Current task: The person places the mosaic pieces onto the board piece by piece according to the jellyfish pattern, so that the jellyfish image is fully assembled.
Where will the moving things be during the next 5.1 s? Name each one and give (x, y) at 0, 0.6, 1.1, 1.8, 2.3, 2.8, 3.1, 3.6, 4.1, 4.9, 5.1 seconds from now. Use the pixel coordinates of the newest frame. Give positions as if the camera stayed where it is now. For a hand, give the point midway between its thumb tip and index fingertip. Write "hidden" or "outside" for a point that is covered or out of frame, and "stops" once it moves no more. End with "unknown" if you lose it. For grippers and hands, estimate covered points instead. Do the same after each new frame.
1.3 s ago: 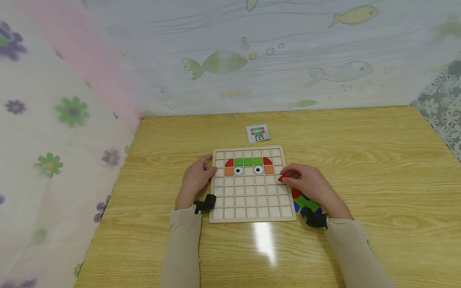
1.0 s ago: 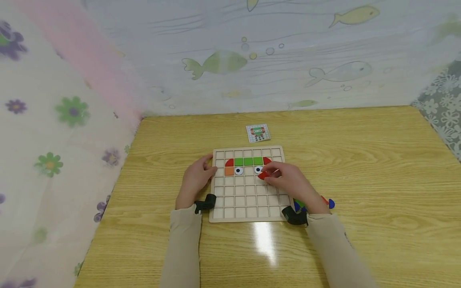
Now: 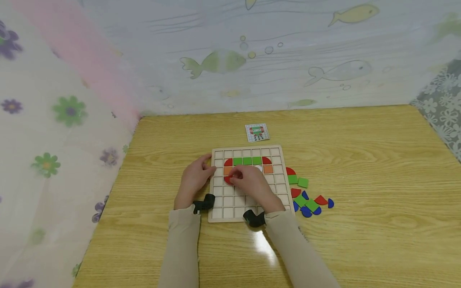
green square tile: (303, 183) (303, 183) (303, 183) (303, 183) (303, 183) (303, 183) (303, 183) (303, 182) (303, 181) (303, 171) (303, 171)
right hand: (228, 178) (228, 179) (227, 180) (226, 179) (235, 175) (252, 177) (263, 174) (287, 172) (296, 180) (297, 173) (298, 173)

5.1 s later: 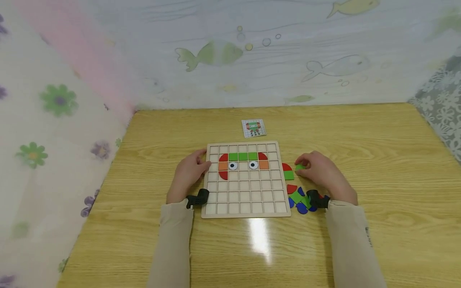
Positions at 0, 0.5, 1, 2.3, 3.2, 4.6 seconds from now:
green square tile: (299, 167) (296, 169) (277, 163) (235, 174) stops
right hand: (294, 169) (291, 163) (274, 159) (234, 171) (234, 171) (286, 172)

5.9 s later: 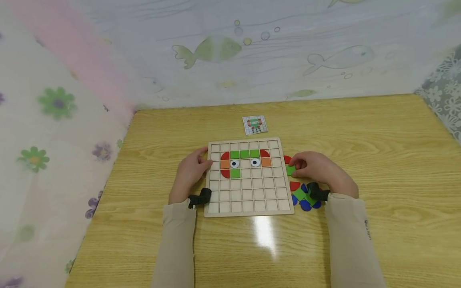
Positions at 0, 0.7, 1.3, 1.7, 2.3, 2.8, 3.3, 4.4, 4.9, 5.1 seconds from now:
green square tile: (291, 170) (288, 159) (257, 163) (249, 166) (245, 173) stops
right hand: (289, 171) (284, 160) (255, 162) (246, 166) (244, 171) (244, 171) (244, 172) (275, 176) (300, 194) (304, 201)

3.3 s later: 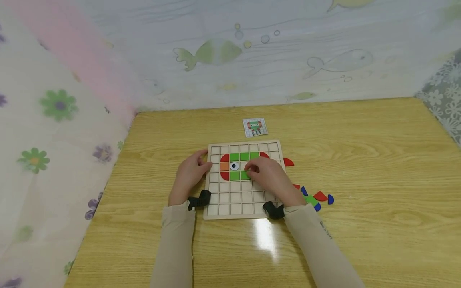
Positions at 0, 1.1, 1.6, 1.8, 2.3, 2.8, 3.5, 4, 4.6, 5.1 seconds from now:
green square tile: (312, 201) (312, 201) (312, 202) (311, 202) (310, 200) (310, 196) (312, 193) (309, 188) (283, 176) (266, 174)
right hand: (244, 174) (275, 178) (300, 197) (304, 203) (301, 203) (302, 196) (303, 193) (300, 190) (278, 175) (262, 170)

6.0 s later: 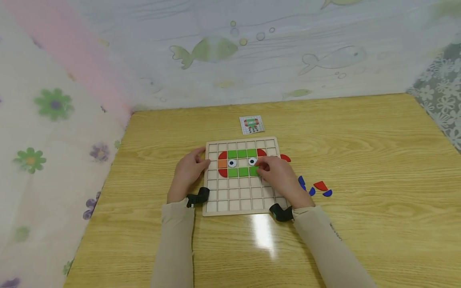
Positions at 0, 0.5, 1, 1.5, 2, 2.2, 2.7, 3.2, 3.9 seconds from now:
red quarter-circle tile: (285, 158) (285, 158) (285, 158) (285, 158) (285, 159) (286, 159) (282, 159) (272, 163) (263, 169)
right hand: (254, 169) (254, 168) (271, 158) (282, 156) (281, 160) (281, 160) (279, 156) (270, 161) (263, 167)

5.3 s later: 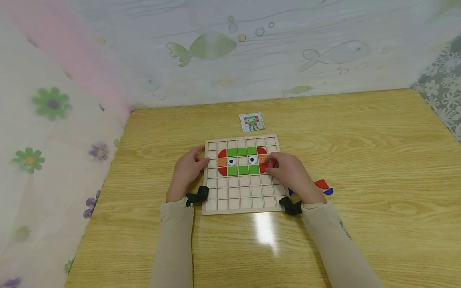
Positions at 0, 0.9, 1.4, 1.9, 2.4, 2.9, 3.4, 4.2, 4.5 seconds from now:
green square tile: (292, 180) (292, 180) (292, 180) (293, 178) (294, 173) (297, 168) (294, 163) (255, 174) (248, 177)
right hand: (263, 168) (275, 159) (286, 163) (286, 175) (290, 171) (294, 169) (290, 163) (253, 173) (247, 175)

